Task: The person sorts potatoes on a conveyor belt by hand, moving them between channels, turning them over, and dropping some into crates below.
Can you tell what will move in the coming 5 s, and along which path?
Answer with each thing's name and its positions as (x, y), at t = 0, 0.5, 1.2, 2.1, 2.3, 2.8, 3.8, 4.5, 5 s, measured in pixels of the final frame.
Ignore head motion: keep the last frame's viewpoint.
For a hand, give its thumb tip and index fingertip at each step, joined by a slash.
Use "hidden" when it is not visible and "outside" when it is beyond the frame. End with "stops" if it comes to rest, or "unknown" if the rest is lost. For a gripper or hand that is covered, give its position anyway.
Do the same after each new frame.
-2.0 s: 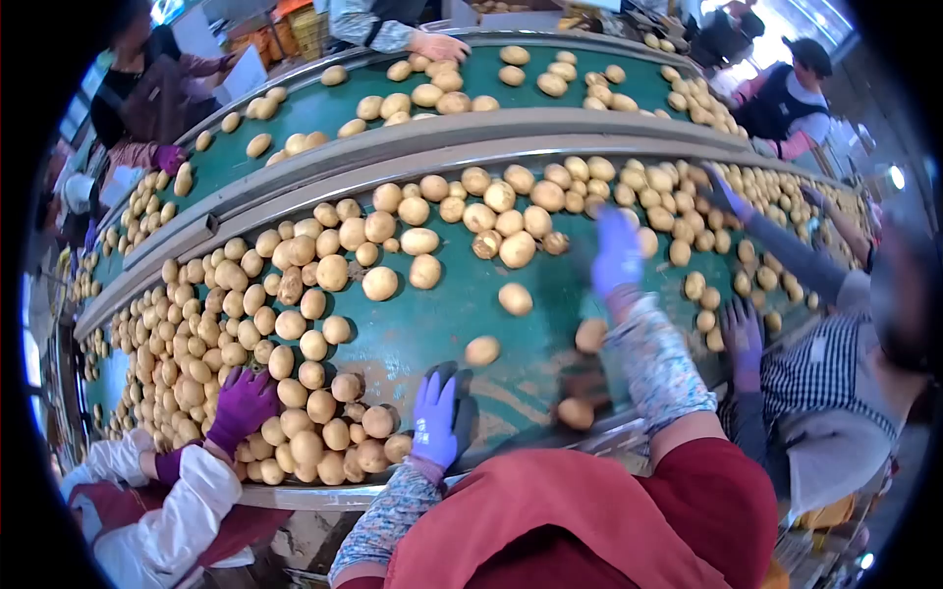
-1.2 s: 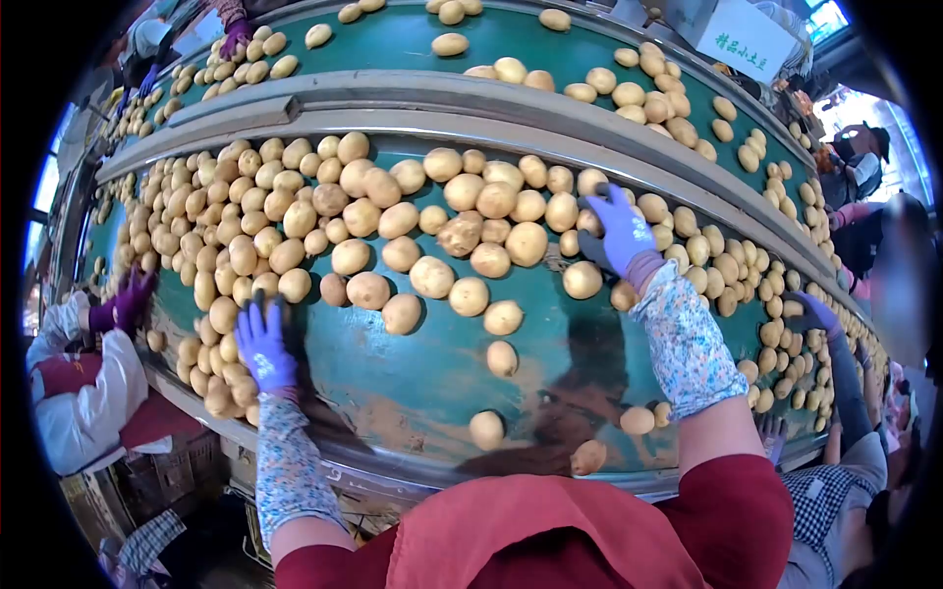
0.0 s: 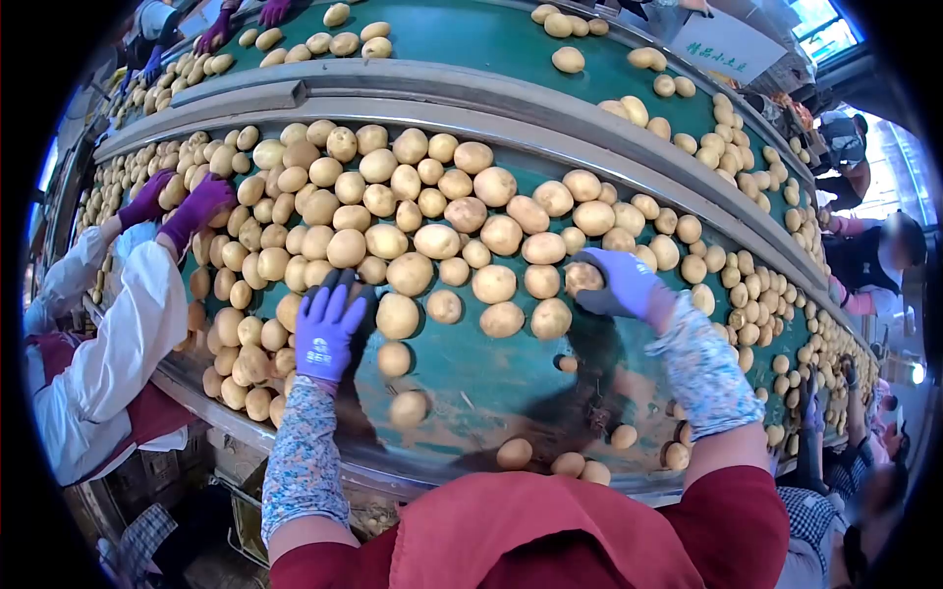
brownish round potato: (466, 215) (466, 215) (490, 105) hidden hidden hidden hidden hidden hidden
tan round potato: hidden hidden hidden (319, 190) (262, 221) hidden hidden hidden hidden
brown oval potato: hidden hidden (283, 159) (283, 159) (283, 159) (206, 199) hidden hidden hidden
large oblong potato: hidden hidden (262, 155) (262, 155) (262, 155) (262, 155) (203, 184) hidden hidden
rough brown potato: hidden hidden hidden hidden hidden hidden (138, 209) (138, 209) (159, 212)
left hand: (345, 323)/(362, 297) (279, 303)/(255, 269) (255, 314)/(261, 291) (229, 372)/(235, 340) (238, 372)/(250, 349) (187, 311)/(195, 291) (146, 294)/(146, 273) (121, 270)/(126, 258) (106, 278)/(107, 259)
right hand: (579, 292)/(575, 259) (578, 272)/(578, 238) (487, 130)/(492, 119) (324, 188)/(330, 166) (250, 223)/(252, 213) (209, 217)/(221, 190) (201, 178)/(210, 169) (158, 212)/(158, 196) (131, 199)/(133, 193)

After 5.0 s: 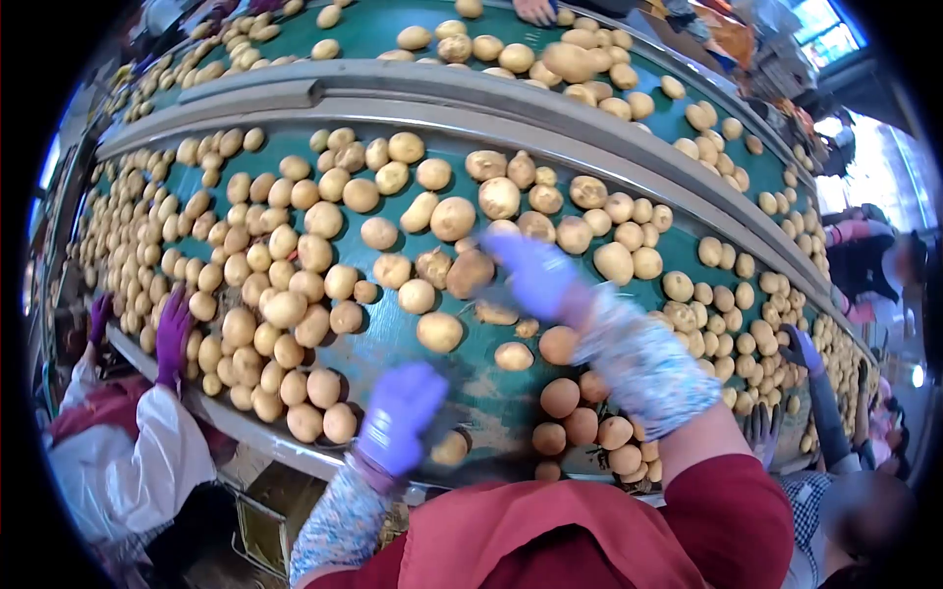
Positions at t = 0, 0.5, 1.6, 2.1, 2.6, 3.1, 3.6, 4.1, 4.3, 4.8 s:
rough brown potato: (470, 272) (519, 55) (519, 55) hidden hidden hidden hidden hidden hidden hidden
large yellow potato: hidden hidden hidden (268, 237) (325, 77) hidden hidden hidden hidden hidden
left hand: (438, 420)/(436, 383) (335, 371)/(351, 351) (301, 397)/(318, 383) (192, 290)/(203, 279) (163, 274)/(161, 257) (169, 328)/(170, 311) (127, 281)/(130, 267) (141, 323)/(143, 307) (149, 347)/(157, 332) (129, 284)/(130, 264)
right hand: (507, 264)/(487, 246) (436, 228)/(446, 198) (384, 228)/(402, 204) (279, 258)/(275, 237) (311, 140)/(329, 119) (212, 177)/(223, 172) (229, 150)/(234, 137) (161, 194)/(161, 186) (154, 201)/(161, 182) (168, 215)/(176, 196)

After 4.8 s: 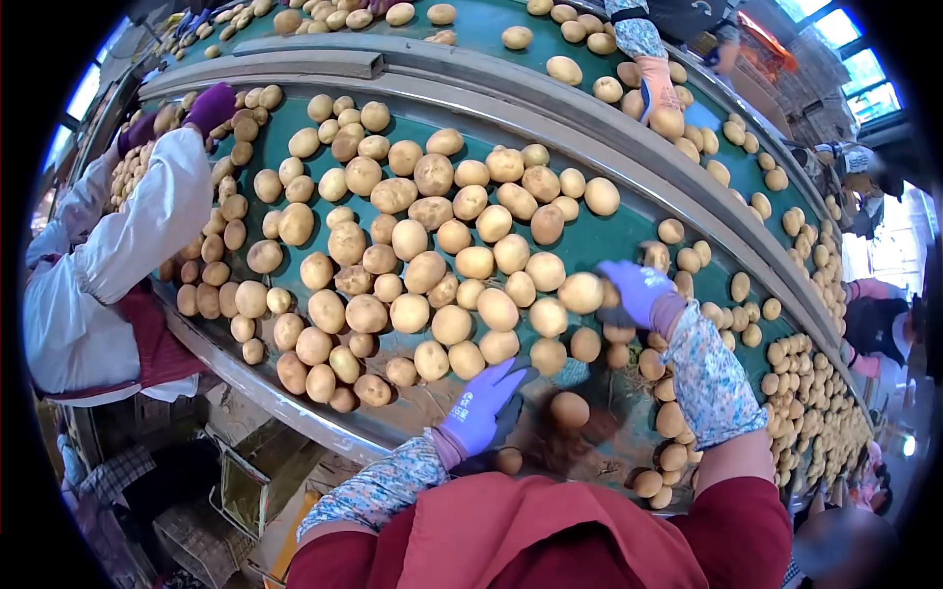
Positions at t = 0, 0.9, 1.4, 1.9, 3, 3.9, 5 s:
pair of tan potatoes: hidden (426, 183) (428, 183) (438, 85) hidden hidden hidden
blemished round potato: hidden hidden hidden (259, 150) (259, 150) (240, 130) hidden
heap of potatoes: hidden hidden hidden hidden hidden (153, 160) (173, 210)
left hand: (514, 402)/(533, 373) (277, 259)/(283, 230) (228, 236)/(220, 208) (256, 306)/(256, 273) (206, 305)/(215, 281) (157, 219)/(160, 211) (162, 331)/(167, 327)
right hand: (605, 305)/(599, 271) (506, 188)/(507, 158) (404, 182)/(410, 165) (406, 78)/(406, 77) (237, 161)/(249, 146) (214, 116)/(227, 121) (271, 274)/(297, 269)

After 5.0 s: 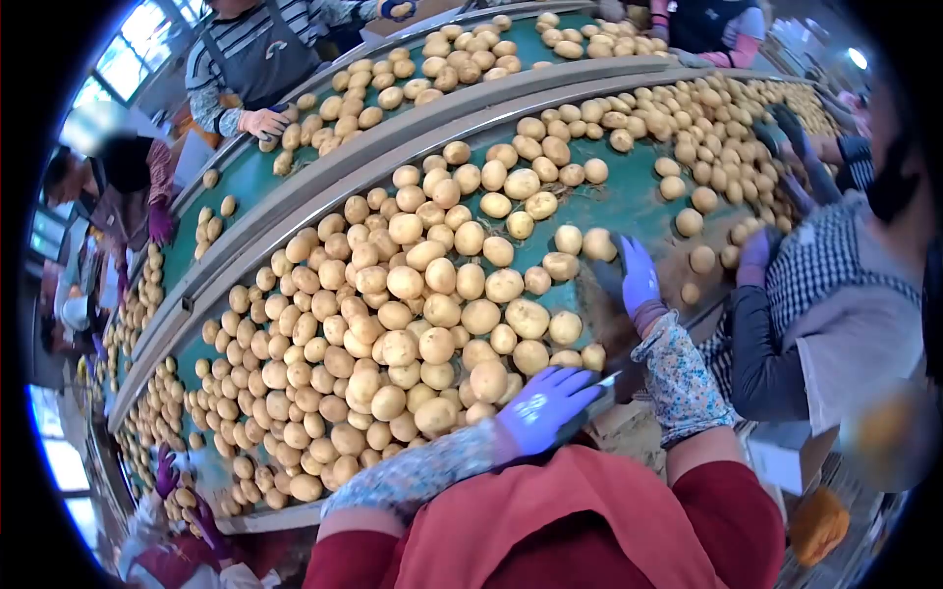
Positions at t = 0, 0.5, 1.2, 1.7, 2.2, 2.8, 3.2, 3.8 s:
heap of potatoes: (435, 331) (405, 318) (284, 396) (180, 451) (180, 424) hidden hidden hidden
heap of potatoes: hidden hidden hidden hidden (316, 357) (340, 357) (265, 413) (184, 449)
left hand: (582, 417)/(600, 388) (563, 394)/(564, 395) (418, 457)/(422, 456) (218, 465)/(215, 461) (316, 488)/(288, 476) (453, 445)/(454, 426) (364, 442)/(358, 435) (208, 464)/(207, 455)
right hand: (604, 262)/(621, 233) (510, 216)/(516, 196) (312, 326)/(323, 297) (172, 407)/(169, 390) (474, 311)/(474, 290) (410, 273)/(419, 248) (245, 375)/(243, 339) (175, 412)/(174, 410)

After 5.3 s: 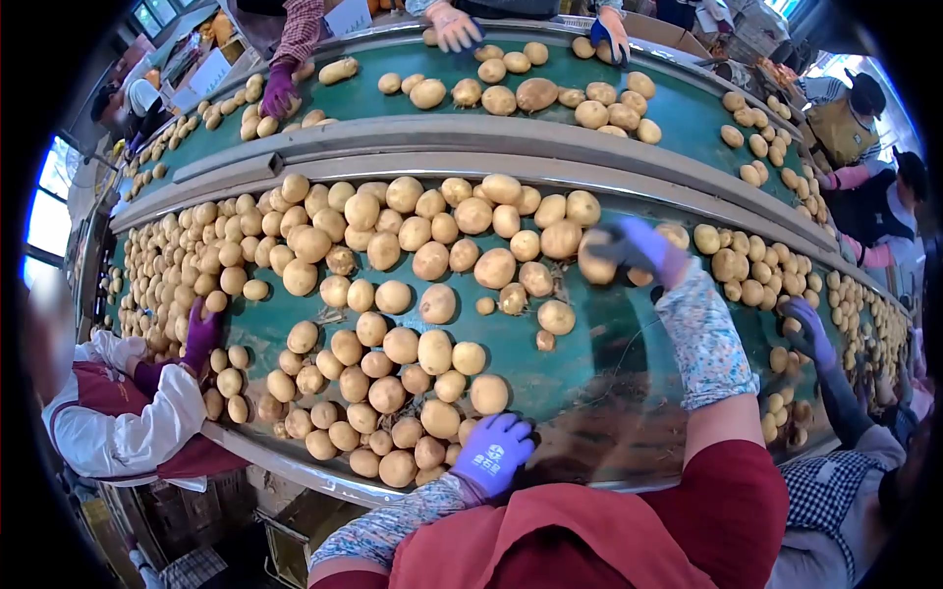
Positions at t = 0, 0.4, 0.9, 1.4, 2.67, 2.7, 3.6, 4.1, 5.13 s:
blemished tan potato: (598, 258) (502, 220) (389, 102) hidden hidden hidden hidden hidden hidden
large tan potato: hidden hidden (325, 210) (315, 124) hidden hidden hidden hidden hidden
tan round potato: hidden hidden hidden hidden hidden hidden (247, 246) (187, 193) hidden
left hand: (525, 454)/(538, 442) (315, 383)/(316, 371) (385, 467)/(399, 453) (253, 380)/(260, 361) (251, 378)/(251, 357) (246, 369)/(245, 350) (147, 307)/(140, 295) (179, 364)/(180, 350) (153, 353)/(155, 341)
right hand: (589, 246)/(591, 238) (506, 240)/(533, 208) (349, 205)/(351, 191) (301, 239)/(312, 220) (252, 238)/(262, 217) (263, 233)/(275, 208) (242, 234)/(252, 209) (187, 230)/(193, 220) (181, 229)/(184, 215)

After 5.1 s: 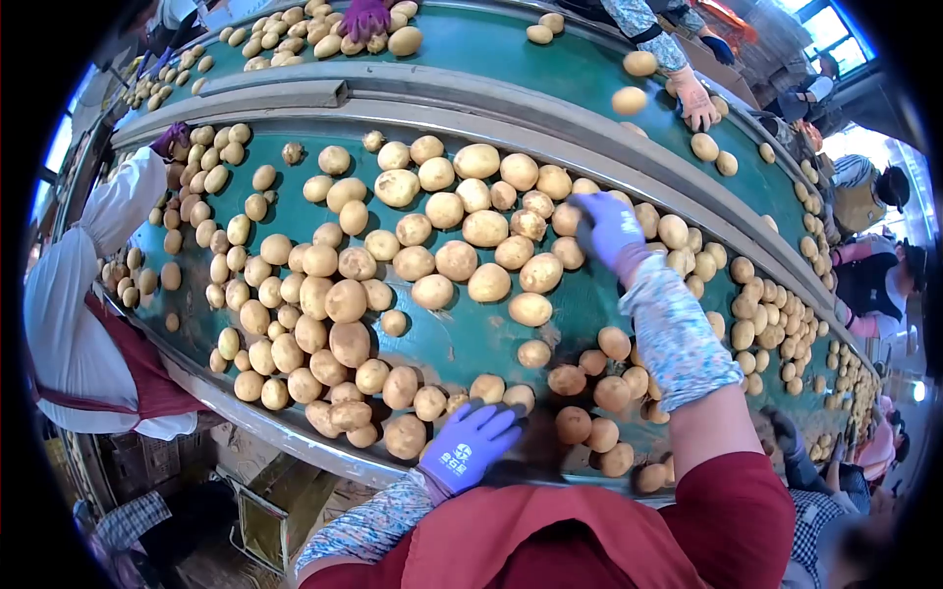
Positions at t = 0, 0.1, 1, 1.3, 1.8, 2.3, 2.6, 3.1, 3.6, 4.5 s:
large oval potato: (485, 228) (485, 228) (504, 179) hidden hidden hidden hidden hidden hidden hidden
knobby yellow potato: (396, 187) (396, 187) (396, 187) (396, 187) (424, 63) hidden hidden hidden hidden hidden
brown potato: hidden hidden hidden hidden (221, 242) (229, 216) hidden hidden hidden hidden
scarred yellow potato: hidden hidden (309, 237) (309, 237) (309, 237) (309, 237) (309, 237) (367, 157) hidden hidden
heap of potatoes: hidden hidden hidden hidden hidden hidden hidden (232, 214) (232, 214) (216, 269)
left hand: (495, 448)/(515, 427) (467, 432)/(491, 413) (389, 430)/(403, 404) (305, 335)/(314, 305) (217, 249)/(213, 218) (222, 209)/(238, 193) (307, 233)/(324, 222) (222, 332)/(233, 319) (158, 321)/(161, 298) (218, 383)/(227, 358)
right hand: (588, 213)/(585, 186) (554, 255)/(550, 221) (490, 193)/(500, 188) (455, 175)/(456, 146) (407, 133)/(392, 136) (253, 243)/(258, 229) (376, 202)/(397, 175) (311, 168)/(345, 135) (242, 334)/(252, 314) (219, 217)/(238, 195)

